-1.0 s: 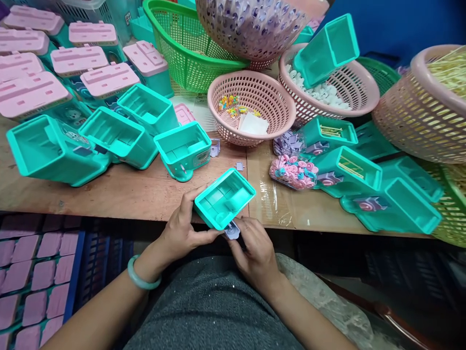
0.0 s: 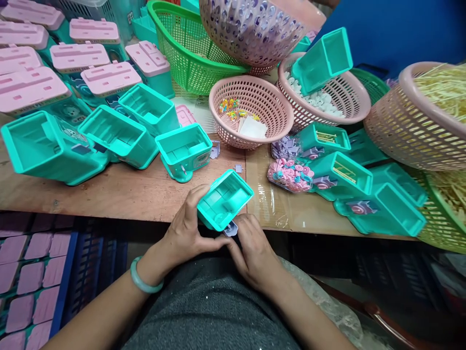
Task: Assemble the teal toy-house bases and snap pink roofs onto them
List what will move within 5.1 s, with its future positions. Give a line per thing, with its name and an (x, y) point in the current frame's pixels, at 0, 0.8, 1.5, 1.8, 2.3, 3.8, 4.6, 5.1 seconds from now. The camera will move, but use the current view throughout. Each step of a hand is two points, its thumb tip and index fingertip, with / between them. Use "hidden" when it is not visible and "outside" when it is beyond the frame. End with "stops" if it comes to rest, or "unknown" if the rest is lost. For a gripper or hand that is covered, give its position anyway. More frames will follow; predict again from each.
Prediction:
teal toy-house base: (225, 201) (224, 202) (226, 201) (227, 201) (225, 202) (214, 210) (253, 196) (239, 197)
purple plastic door piece: (231, 229) (233, 227) (231, 229) (229, 228) (228, 226) (200, 206) (242, 189) (228, 192)
left hand: (229, 236)/(212, 188) (227, 237)/(214, 199) (229, 232)/(215, 192) (220, 229)/(200, 190) (225, 229)/(202, 181) (198, 193)/(200, 184) (242, 173)/(241, 179) (224, 177)/(224, 182)
right hand: (228, 236)/(222, 229) (228, 234)/(224, 225) (237, 227)/(239, 201) (232, 222)/(226, 201) (234, 224)/(224, 201) (258, 196)/(250, 178) (293, 166)/(287, 169) (292, 167)/(284, 166)

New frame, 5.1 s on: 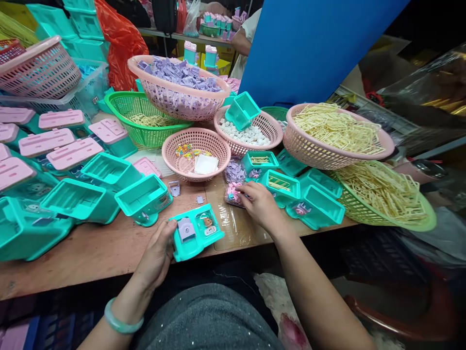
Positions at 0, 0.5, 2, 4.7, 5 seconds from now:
teal toy-house base: (197, 231) (197, 229) (197, 232) (185, 217) (185, 217)
purple plastic door piece: (186, 229) (186, 227) (200, 245) (172, 249) (172, 249)
small pink knob: hidden (234, 192) (204, 245) hidden hidden
small packet of colourful parts with white card: hidden hidden hidden (160, 153) (172, 154)
left hand: (177, 219)/(184, 221) (177, 217)/(183, 220) (193, 234)/(183, 222) (159, 152)/(161, 146) (157, 133)/(172, 140)
right hand: (238, 194)/(233, 194) (235, 192)/(236, 198) (208, 248)/(205, 257) unknown

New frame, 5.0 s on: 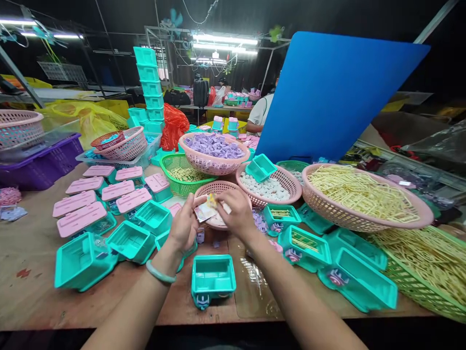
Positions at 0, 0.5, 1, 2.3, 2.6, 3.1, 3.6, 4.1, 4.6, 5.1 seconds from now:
small packet of colourful parts with white card: (207, 207) (314, 215) (339, 214) (382, 261) hidden hidden hidden hidden hidden (203, 241)
bunch of pale yellow plastic part frames: hidden hidden hidden (378, 256) (336, 235) (175, 193) (165, 199) (165, 210) (200, 218) (231, 214)
left hand: (200, 194)/(208, 197) (330, 219)/(311, 202) (342, 216)/(334, 199) (378, 250)/(381, 242) (338, 220)/(342, 224) (179, 189)/(178, 185) (165, 195)/(165, 191) (165, 207)/(167, 202) (203, 222)/(203, 213) (209, 238)/(208, 233)
right hand: (219, 200)/(214, 199) (327, 226)/(320, 223) (355, 197)/(358, 194) (456, 258)/(460, 267) (348, 238)/(343, 240) (190, 180)/(188, 183) (182, 183)/(185, 180) (183, 166)/(180, 170) (205, 210)/(207, 196) (228, 214)/(227, 208)

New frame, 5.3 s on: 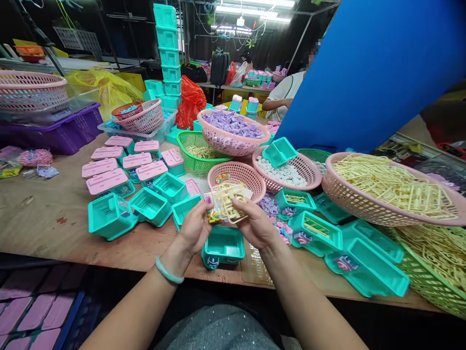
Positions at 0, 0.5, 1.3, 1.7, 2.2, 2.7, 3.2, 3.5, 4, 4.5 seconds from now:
bunch of pale yellow plastic part frames: (231, 202) (222, 205) (219, 238) (224, 242) (223, 238) (218, 237) (219, 238) (219, 239) (221, 241) (218, 244)
left hand: (220, 203)/(219, 198) (206, 189)/(217, 192) (217, 260)/(217, 217) (217, 261)/(216, 218) (219, 259)/(216, 220) (218, 256)/(214, 221) (217, 259)/(215, 222) (218, 259)/(216, 221) (218, 260)/(216, 221) (219, 260)/(220, 235)
right hand: (234, 197)/(228, 193) (221, 207)/(223, 196) (230, 237)/(223, 239) (224, 251)/(218, 220) (226, 243)/(221, 228) (224, 237)/(222, 237) (226, 231)/(221, 230) (224, 232)/(221, 234) (232, 233)/(229, 236) (224, 235)/(223, 238)

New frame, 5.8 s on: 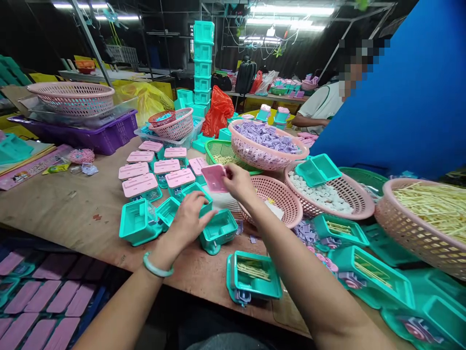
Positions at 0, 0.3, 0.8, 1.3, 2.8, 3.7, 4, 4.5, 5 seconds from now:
teal toy-house base: (253, 277) (253, 277) (253, 277) (247, 287) (168, 277) (108, 209) stops
teal toy-house base: (140, 222) (140, 222) (140, 222) (140, 222) (140, 222) (122, 241) (204, 328) (261, 284) (239, 275)
pink toy-house roof: (215, 178) (236, 225) (275, 251) (253, 271) (152, 253) (102, 197) stops
purple plastic door piece: (242, 297) (242, 297) (242, 297) (244, 301) (145, 303) (115, 226) (110, 213) stops
purple plastic door piece: (240, 227) (240, 227) (240, 227) (240, 227) (240, 227) (240, 227) (240, 227) (240, 227) (251, 230)
left hand: (213, 209)/(210, 206) (227, 204)/(226, 201) (248, 238)/(248, 227) (238, 268)/(242, 246) (114, 309)/(118, 258) (109, 241)/(111, 219) (193, 295)/(201, 262) (260, 294)/(246, 249) (230, 282)/(220, 245)
right hand: (222, 178)/(220, 177) (251, 217)/(250, 212) (280, 275)/(279, 257) (269, 298)/(249, 273) (179, 322)/(184, 264) (161, 294)/(155, 266) (232, 348)/(213, 263) (276, 302)/(282, 261) (254, 237)/(247, 235)

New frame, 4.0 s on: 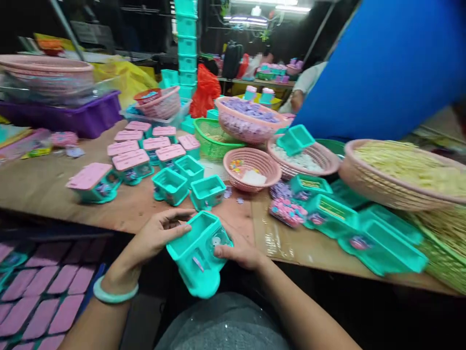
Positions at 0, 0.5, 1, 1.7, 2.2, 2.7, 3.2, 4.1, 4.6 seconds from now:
teal toy-house base: (199, 253) (247, 227) (228, 218) (231, 222) (234, 219) (240, 219) stops
purple plastic door piece: (228, 193) (228, 193) (239, 191) (245, 207) (250, 237) (250, 230) (246, 230) (248, 238) (250, 239)
left hand: (189, 224)/(195, 209) (243, 227)/(233, 202) (220, 222)/(210, 198) (231, 212)/(232, 207) (234, 229)/(224, 211) (239, 222)/(228, 211) (239, 225)/(228, 213) (242, 233)/(227, 221) (245, 237)/(228, 223)
right hand: (220, 251)/(205, 211) (258, 236)/(264, 209) (240, 194)/(234, 194) (246, 218)/(247, 207) (250, 243)/(250, 234) (250, 236)/(254, 227) (246, 235)/(251, 228) (247, 244)/(254, 235) (248, 244)/(253, 237)

